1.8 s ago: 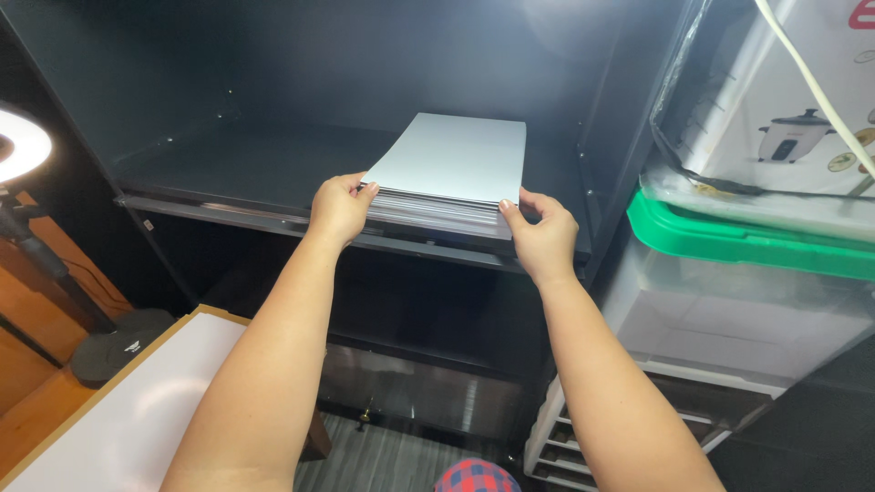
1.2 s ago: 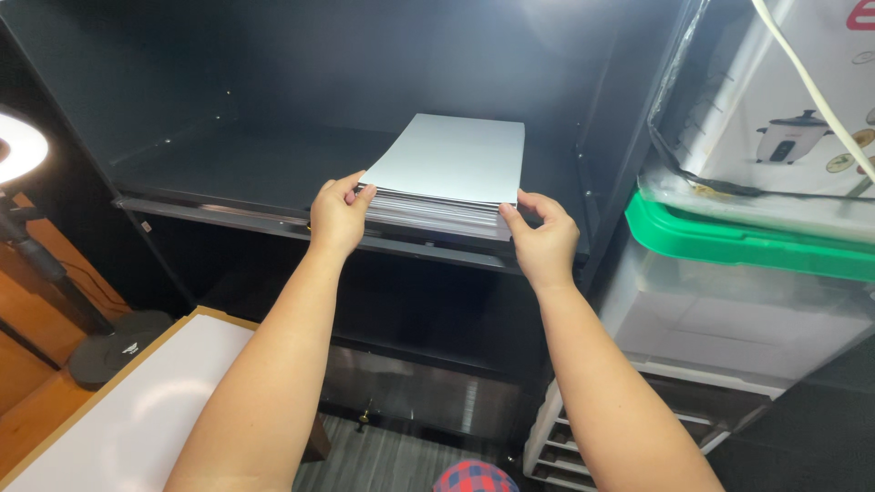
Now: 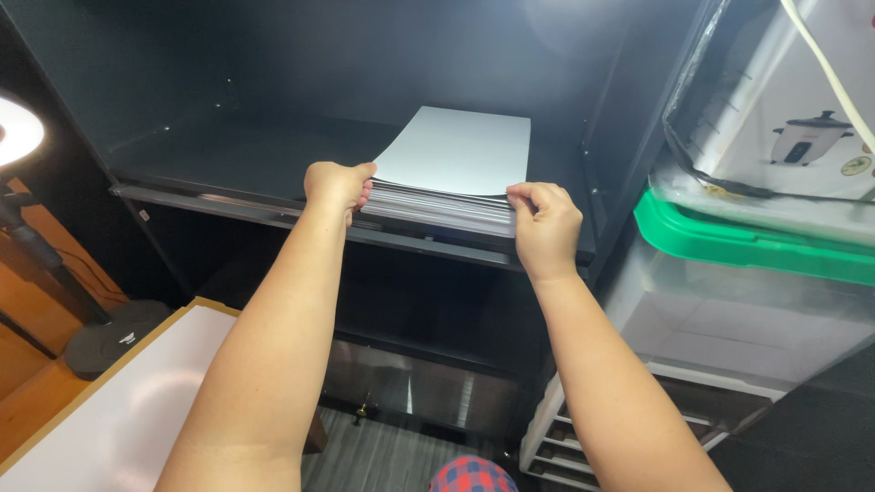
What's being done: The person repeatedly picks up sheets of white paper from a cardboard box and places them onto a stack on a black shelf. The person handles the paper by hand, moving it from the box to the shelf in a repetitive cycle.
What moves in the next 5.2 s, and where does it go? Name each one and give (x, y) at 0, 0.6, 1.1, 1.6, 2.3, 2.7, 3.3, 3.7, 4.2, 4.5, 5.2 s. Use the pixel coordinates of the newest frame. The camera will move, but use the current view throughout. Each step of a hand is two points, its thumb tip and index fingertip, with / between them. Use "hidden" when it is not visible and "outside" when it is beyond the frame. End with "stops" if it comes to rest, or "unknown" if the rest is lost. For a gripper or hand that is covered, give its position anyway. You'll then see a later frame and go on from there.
white paper sheet: (461, 149) (461, 150) (463, 148) (463, 149) (462, 149) (462, 150) (461, 151) (461, 151) (462, 152) (434, 155) (434, 155)
left hand: (372, 170)/(369, 187) (370, 166)/(367, 182) (373, 165)/(367, 182) (370, 170)/(369, 183) (371, 168)/(366, 180) (371, 172)/(365, 181) (371, 174)/(364, 182) (365, 174)/(361, 178) (366, 184)/(366, 178) (361, 250)/(347, 224) outside
right hand: (511, 195)/(509, 189) (515, 195)/(512, 188) (516, 197)/(513, 189) (516, 196)/(511, 189) (516, 196)/(512, 193) (516, 198)/(510, 193) (518, 204)/(513, 195) (516, 204)/(516, 194) (519, 208)/(520, 200) (511, 231)/(514, 208) (327, 347)/(320, 340)

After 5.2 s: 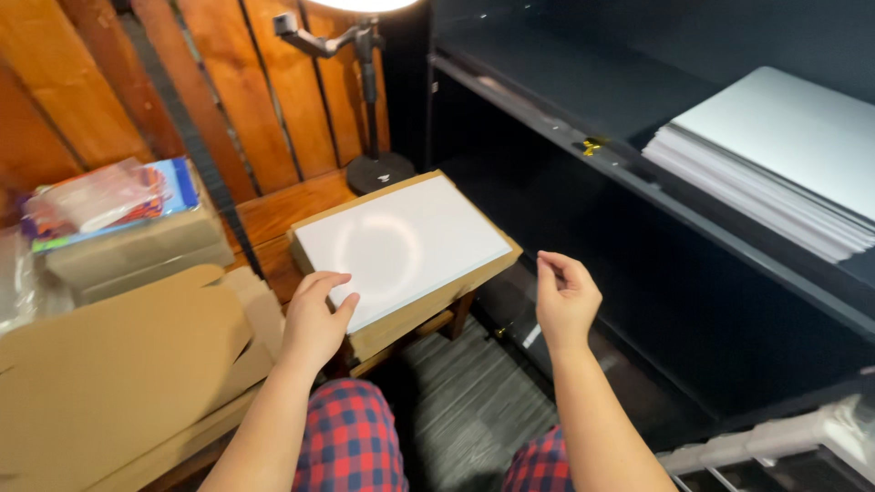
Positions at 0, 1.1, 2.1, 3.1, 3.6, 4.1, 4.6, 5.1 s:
white paper sheet: (401, 246) (401, 246) (399, 242) (400, 240) (402, 243) (410, 250) (435, 250) (437, 250)
left hand: (356, 296)/(347, 279) (371, 323)/(359, 292) (365, 310)/(362, 311) (329, 263)/(311, 262) (315, 241)/(295, 225) (319, 256)/(310, 262) (356, 296)/(356, 306) (370, 303)/(358, 288)
right hand: (545, 262)/(543, 252) (423, 294)/(433, 268) (425, 289)/(434, 268) (378, 289)/(391, 290) (382, 298)/(395, 298) (434, 307)/(440, 297) (490, 302)/(491, 292) (498, 315)/(511, 295)

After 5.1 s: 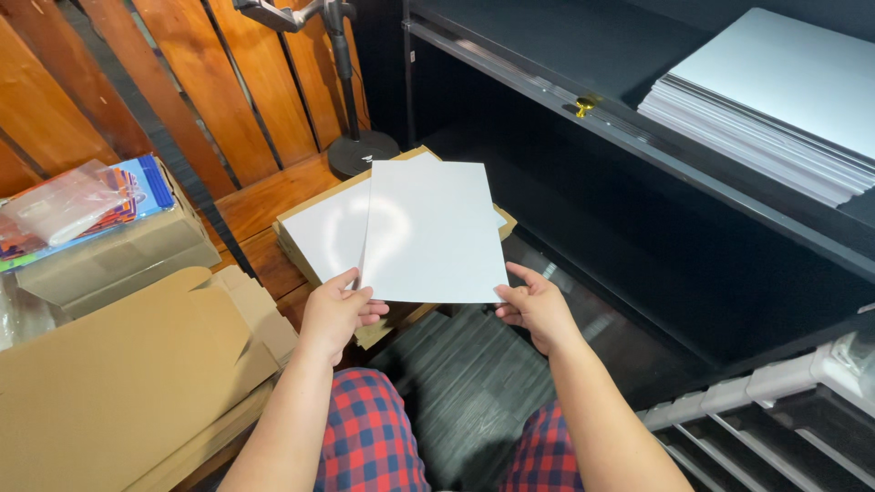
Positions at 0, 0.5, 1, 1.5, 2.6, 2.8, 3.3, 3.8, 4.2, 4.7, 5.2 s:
white paper sheet: (431, 228) (432, 226) (423, 194) (530, 62) (802, 45) (792, 50) (783, 61) (775, 74) (777, 74) (777, 76) (768, 76)
left hand: (368, 290)/(354, 275) (383, 283)/(365, 264) (367, 266)/(350, 224) (466, 138)/(437, 81) (745, 65)/(741, 9) (743, 66)/(739, 13) (742, 71)/(735, 22) (729, 83)/(716, 45) (732, 81)/(712, 53) (722, 86)/(705, 57) (688, 83)/(676, 60)
right hand: (498, 289)/(509, 268) (497, 284)/(505, 269) (504, 252)/(505, 217) (655, 140)/(677, 95) outside outside outside outside outside outside outside

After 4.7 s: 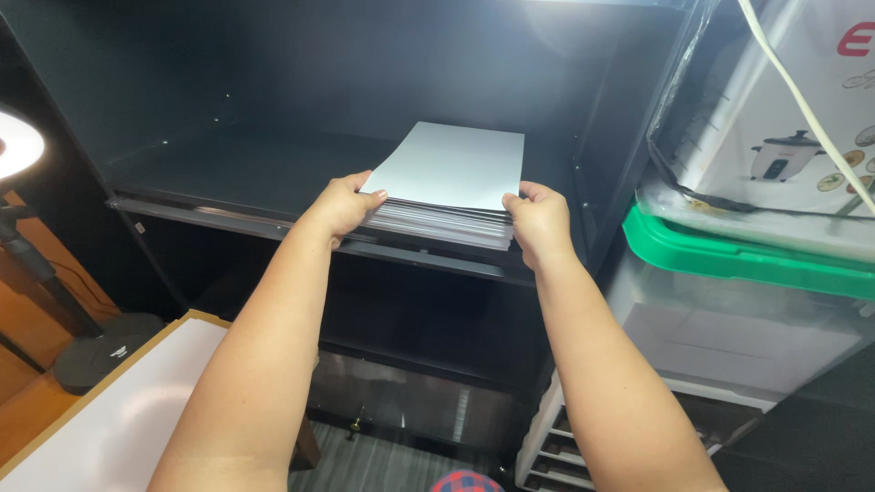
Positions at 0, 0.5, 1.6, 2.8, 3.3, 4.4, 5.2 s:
white paper sheet: (457, 164) (454, 164) (421, 170) stops
white paper sheet: (131, 421) (131, 421) (131, 421) (131, 421) (131, 421) (144, 438) (99, 457)
left hand: (392, 197)/(376, 178) (375, 198)/(363, 182) (261, 416)/(261, 398) (154, 488)/(147, 462) outside/(80, 478) outside outside
right hand: (502, 194)/(510, 185) (504, 202)/(519, 186) (443, 325)/(441, 314) (193, 477)/(196, 437) (193, 477)/(196, 435) (194, 477)/(197, 436) outside

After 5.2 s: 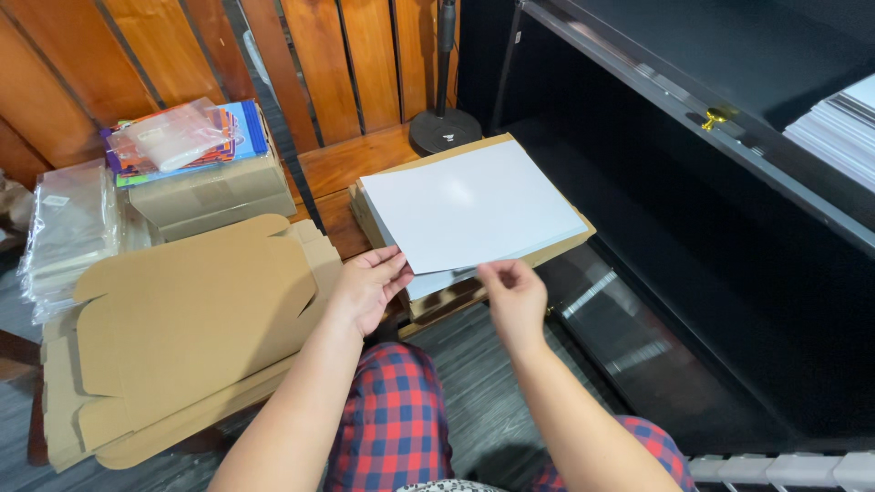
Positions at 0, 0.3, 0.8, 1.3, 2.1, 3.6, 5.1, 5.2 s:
white paper sheet: (469, 208) (470, 207) (467, 208) (475, 220) (516, 226) (873, 50) outside outside
left hand: (405, 257)/(403, 249) (412, 256)/(408, 245) (410, 255)/(409, 244) (395, 242)/(374, 235) (449, 275)/(432, 254) (736, 91)/(720, 45) outside outside
right hand: (478, 267)/(483, 268) (441, 265)/(433, 272) (432, 263)/(432, 276) (468, 295)/(471, 305) (578, 292)/(579, 282) outside outside outside

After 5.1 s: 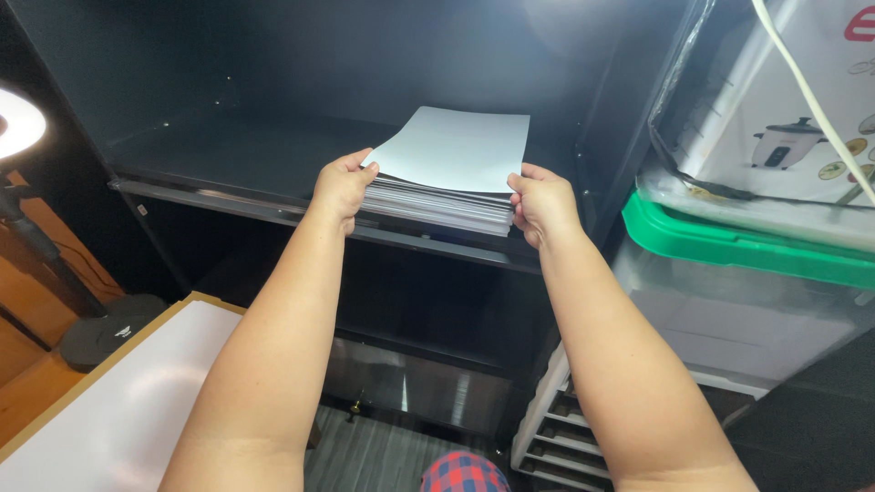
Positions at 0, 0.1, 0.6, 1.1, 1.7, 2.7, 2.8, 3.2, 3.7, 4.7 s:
white paper sheet: (458, 149) (458, 148) (458, 147) (458, 149) (431, 151) stops
white paper sheet: (130, 407) (130, 407) (130, 407) (130, 407) (130, 407) (130, 407) (130, 407) (130, 407) (130, 407) outside
left hand: (377, 166)/(370, 153) (378, 166)/(371, 154) (371, 170)/(367, 162) (365, 180)/(360, 169) (223, 374)/(217, 357) outside outside outside outside/(42, 491) outside
right hand: (509, 176)/(518, 171) (512, 178)/(519, 173) (512, 175)/(525, 173) (511, 180)/(521, 181) (458, 250)/(477, 223) (199, 469)/(191, 449) (199, 477)/(187, 446) (219, 481)/(190, 448) stops

